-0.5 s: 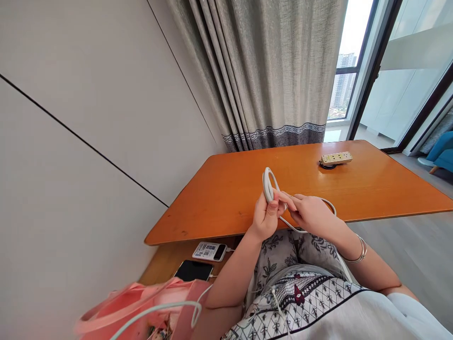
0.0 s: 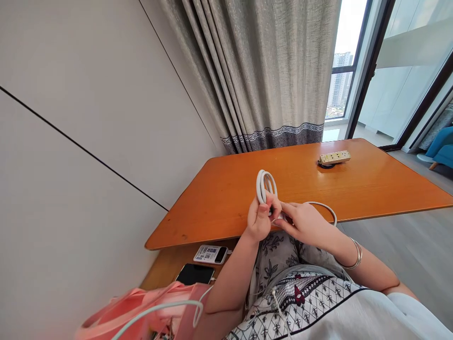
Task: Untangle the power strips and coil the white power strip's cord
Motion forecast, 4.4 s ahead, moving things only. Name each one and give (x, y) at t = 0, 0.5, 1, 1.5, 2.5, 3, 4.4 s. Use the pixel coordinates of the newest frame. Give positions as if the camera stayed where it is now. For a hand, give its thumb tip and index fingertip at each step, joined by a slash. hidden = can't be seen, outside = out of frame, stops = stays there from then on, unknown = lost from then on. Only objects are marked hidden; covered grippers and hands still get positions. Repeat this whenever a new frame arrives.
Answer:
white power strip with cord: (269, 194) (270, 202) (288, 246) (291, 243) (271, 206) (281, 196) (275, 211)
left hand: (266, 204)/(270, 210) (263, 191)/(268, 197) (257, 192)/(266, 212) (266, 184)/(268, 207) (227, 183)/(245, 196) (274, 199)/(279, 215) (221, 178)/(238, 195)
right hand: (275, 220)/(275, 215) (284, 234)/(283, 236) (279, 190)/(275, 179) (298, 182)/(293, 197) (297, 204)/(292, 203) (278, 223)/(272, 210) (294, 201)/(291, 186)

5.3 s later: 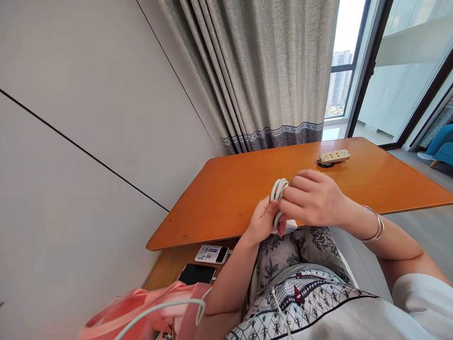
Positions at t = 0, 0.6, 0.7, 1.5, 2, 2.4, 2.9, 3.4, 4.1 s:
white power strip with cord: (280, 200) (288, 230) (289, 234) (282, 216) (287, 200) (287, 198) (295, 190) (298, 192) (295, 202)
right hand: (274, 211)/(287, 216) (298, 184)/(281, 181) (293, 189)/(282, 191) (287, 236)/(284, 220) (295, 201)/(296, 189) (294, 193)/(287, 187) (302, 186)/(298, 184) (306, 190)/(303, 183) (302, 200)/(298, 191)

